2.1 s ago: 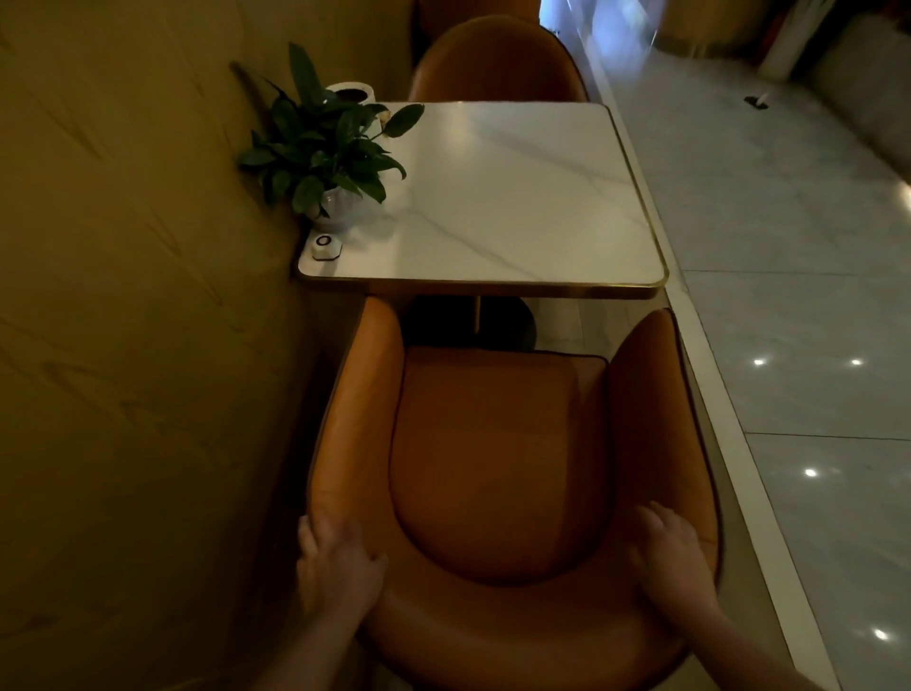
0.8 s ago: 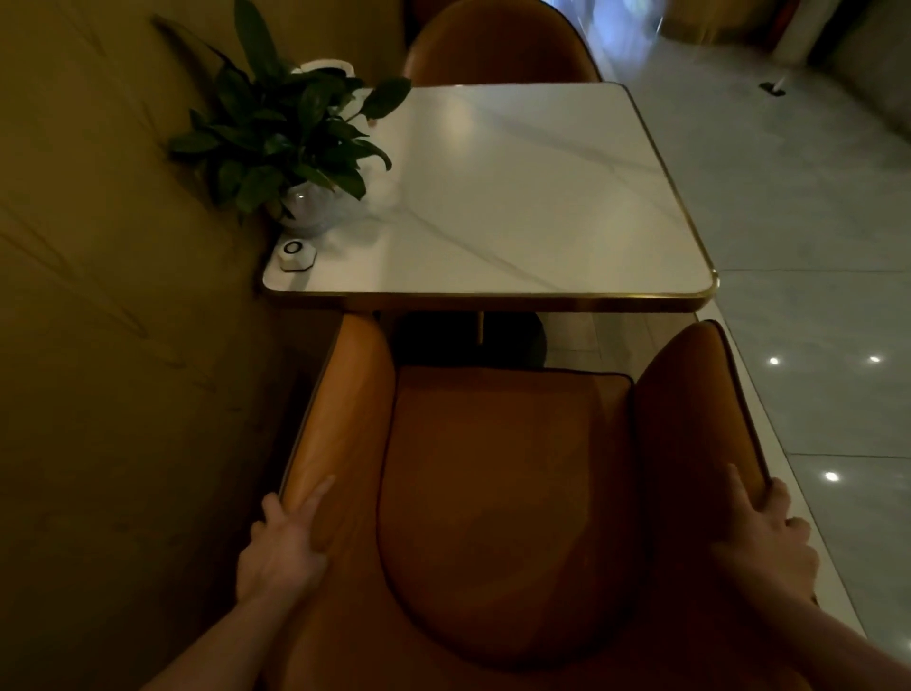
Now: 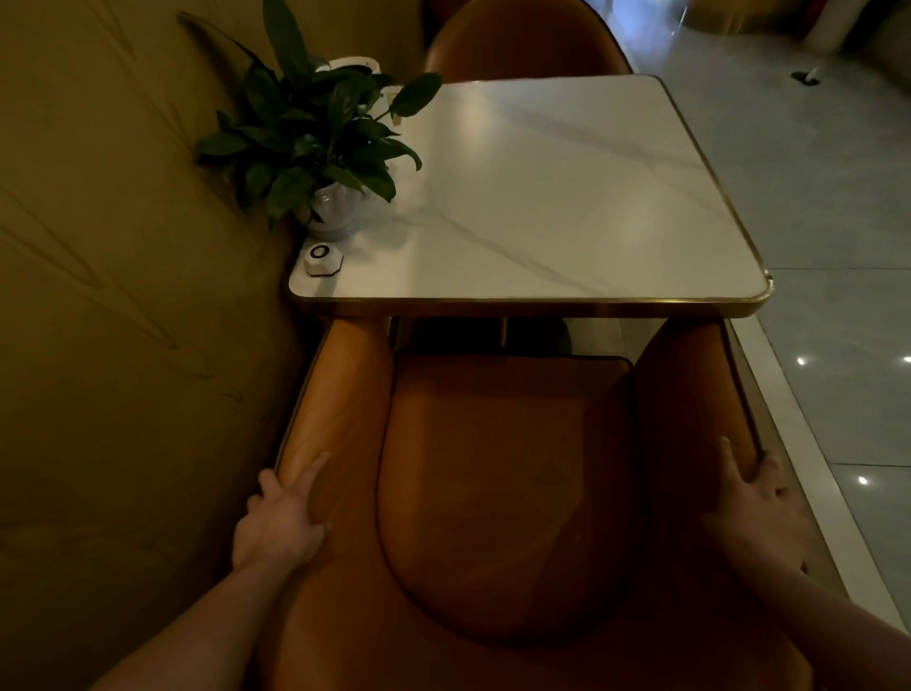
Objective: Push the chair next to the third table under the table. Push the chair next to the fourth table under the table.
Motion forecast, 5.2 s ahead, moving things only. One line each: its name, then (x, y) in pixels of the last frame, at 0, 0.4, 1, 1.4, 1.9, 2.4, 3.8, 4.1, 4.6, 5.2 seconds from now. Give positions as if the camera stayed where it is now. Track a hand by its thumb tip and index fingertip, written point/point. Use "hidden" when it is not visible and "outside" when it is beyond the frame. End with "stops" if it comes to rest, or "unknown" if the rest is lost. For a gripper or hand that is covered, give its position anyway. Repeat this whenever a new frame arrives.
orange leather armchair: (512, 520) (508, 518) (498, 514) (497, 518) (498, 518) (499, 524) (490, 472) stops
left hand: (335, 515)/(320, 444) (330, 509)/(316, 439) (315, 489)/(313, 436) (318, 490)/(313, 437) (325, 493)/(313, 436) (317, 492)/(311, 439) (344, 507)/(327, 454) (365, 506)/(342, 447) (400, 462)/(365, 391) (625, 331)/(567, 267)
right hand: (699, 520)/(724, 434) (694, 514)/(720, 434) (676, 514)/(709, 438) (683, 512)/(711, 434) (676, 512)/(706, 435) (681, 516)/(697, 438) (632, 495)/(645, 438) (584, 509)/(601, 446) (585, 471)/(606, 393) (759, 305)/(747, 235)

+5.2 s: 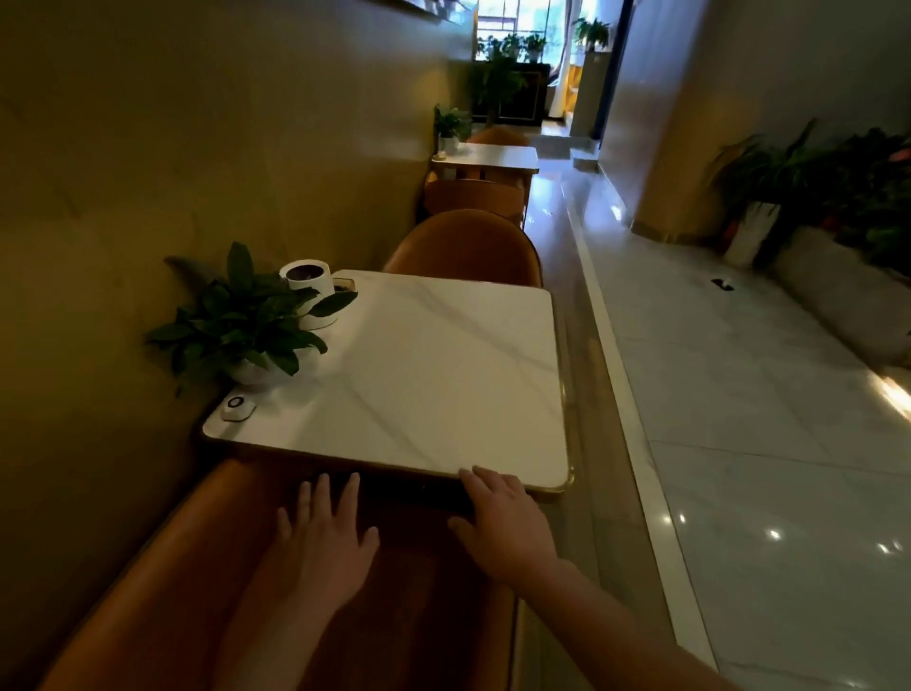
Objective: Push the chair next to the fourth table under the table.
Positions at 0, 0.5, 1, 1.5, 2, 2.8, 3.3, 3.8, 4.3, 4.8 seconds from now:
left hand: (376, 516)/(347, 464) (495, 469)/(458, 428) (560, 349)/(531, 326) (580, 286)/(554, 272) (561, 249)/(538, 242) (523, 215)/(505, 215) (497, 216)/(484, 222) (485, 218)/(481, 225) (486, 225)/(489, 237) (488, 222)/(492, 232)
right hand: (450, 512)/(461, 459) (584, 448)/(585, 408) (626, 315)/(620, 297) (623, 250)/(614, 241) (590, 218)/(581, 216) (526, 191)/(516, 192) (487, 203)/(476, 208) (470, 217)/(464, 224) (468, 216)/(464, 223) (453, 221)/(449, 223)

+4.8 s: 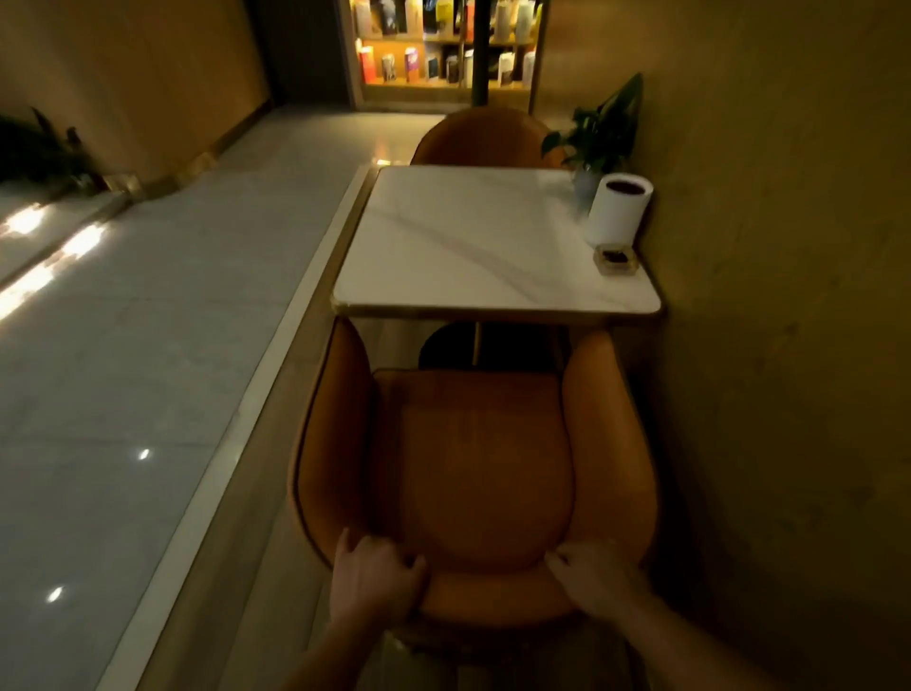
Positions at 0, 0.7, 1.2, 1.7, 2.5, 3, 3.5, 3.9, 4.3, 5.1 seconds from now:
orange leather armchair: (474, 477) (500, 501) (516, 510) (520, 492) (522, 479) (523, 468) (521, 461) (518, 458) (515, 454) (510, 449)
left hand: (422, 554)/(408, 568) (449, 587)/(437, 605) (473, 597)/(461, 600) (488, 567)/(474, 584) (491, 542)/(474, 560) (489, 530)/(472, 554) (484, 517)/(467, 536) (476, 512)/(464, 540) (473, 506)/(458, 528) (466, 492)/(451, 516)
right hand: (548, 547)/(566, 587) (585, 591)/(614, 630) (625, 597)/(617, 593) (633, 554)/(639, 575) (631, 525)/(633, 525) (622, 514)/(622, 522) (617, 509)/(617, 525) (621, 495)/(635, 524) (616, 493)/(629, 515) (600, 498)/(615, 525)

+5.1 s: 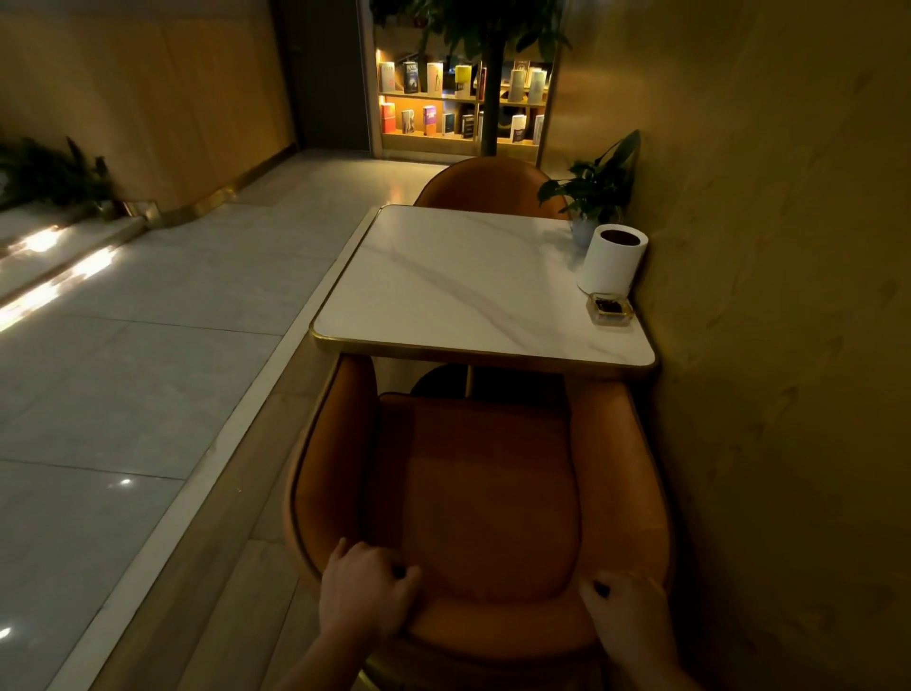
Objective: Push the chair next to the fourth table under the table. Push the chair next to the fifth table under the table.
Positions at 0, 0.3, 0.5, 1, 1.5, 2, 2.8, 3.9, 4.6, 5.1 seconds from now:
left hand: (419, 559)/(401, 586) (418, 558)/(399, 583) (416, 558)/(399, 582) (414, 566)/(399, 587) (396, 542)/(386, 504) (262, 559)/(218, 504) outside unknown
right hand: (577, 574)/(591, 611) (577, 573)/(586, 601) (576, 575)/(581, 601) (573, 580)/(580, 602) (545, 538)/(551, 528) (398, 511)/(403, 476) outside unknown

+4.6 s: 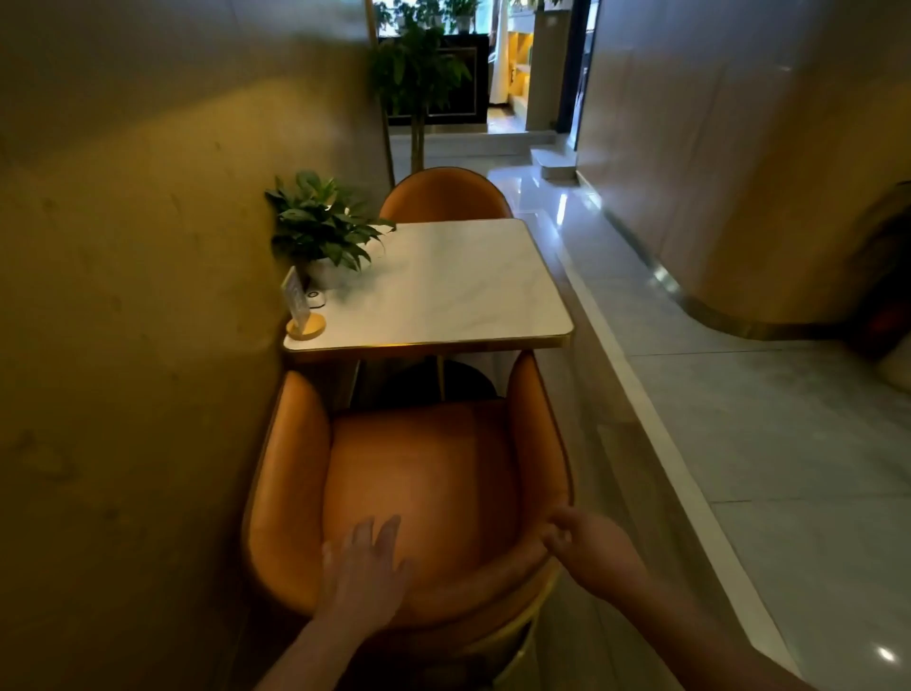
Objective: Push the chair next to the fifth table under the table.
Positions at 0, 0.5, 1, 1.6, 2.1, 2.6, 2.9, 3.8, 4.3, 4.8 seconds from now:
orange leather armchair: (413, 506) (413, 506) (418, 504) (408, 501) (405, 498) (401, 497) (402, 497) (411, 493) (414, 494) (410, 485)
left hand: (411, 550)/(394, 508) (387, 552)/(365, 540) (375, 560)/(369, 560) (356, 538)/(352, 544) (350, 535)/(339, 552) (350, 531)/(345, 541) (357, 533)/(348, 551) (368, 542)/(358, 540) (369, 541)/(361, 538) (366, 528)/(352, 504)
right hand: (542, 531)/(539, 518) (486, 531)/(491, 536) (488, 538)/(506, 563) (473, 530)/(487, 561) (467, 526)/(481, 557) (469, 515)/(486, 545) (471, 511)/(490, 540) (472, 509)/(481, 525) (471, 505)/(482, 524) (466, 513)/(471, 511)

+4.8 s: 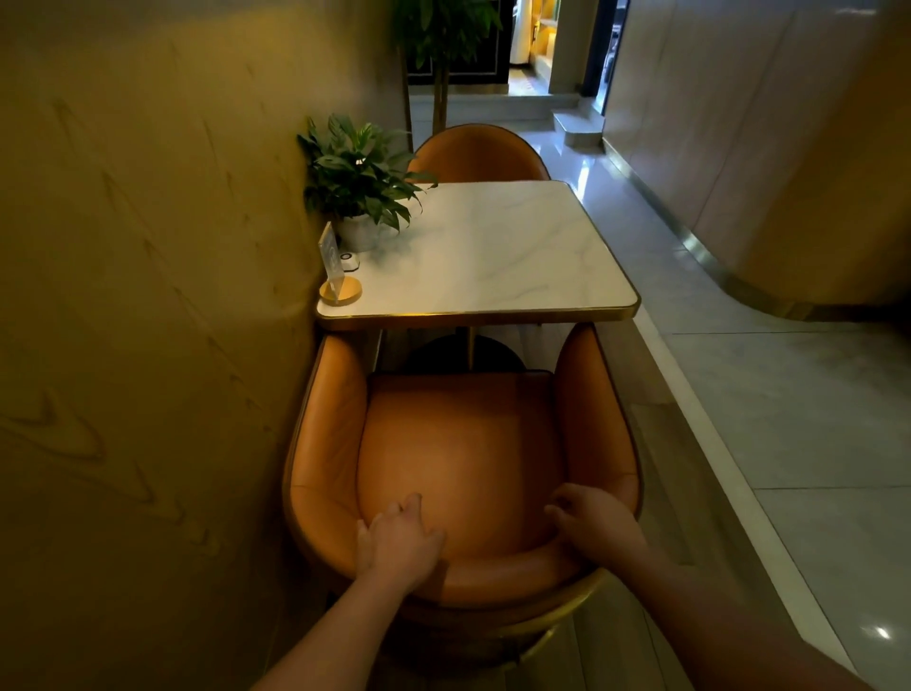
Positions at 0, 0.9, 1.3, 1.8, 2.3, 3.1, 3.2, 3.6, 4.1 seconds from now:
left hand: (437, 519)/(414, 489) (517, 465)/(479, 415) (563, 445)/(523, 387) (576, 352)/(544, 309) (640, 299)/(606, 269) (665, 214)/(635, 200) (657, 201)/(628, 189) (630, 170)/(604, 161) (611, 139)/(588, 133)
right hand: (546, 504)/(549, 501) (633, 443)/(627, 439) (696, 440)/(684, 425) (699, 352)/(694, 338) (735, 293)/(726, 283) (720, 200)/(709, 198) (708, 187)/(698, 184) (666, 151)/(659, 150) (632, 116)/(624, 117)

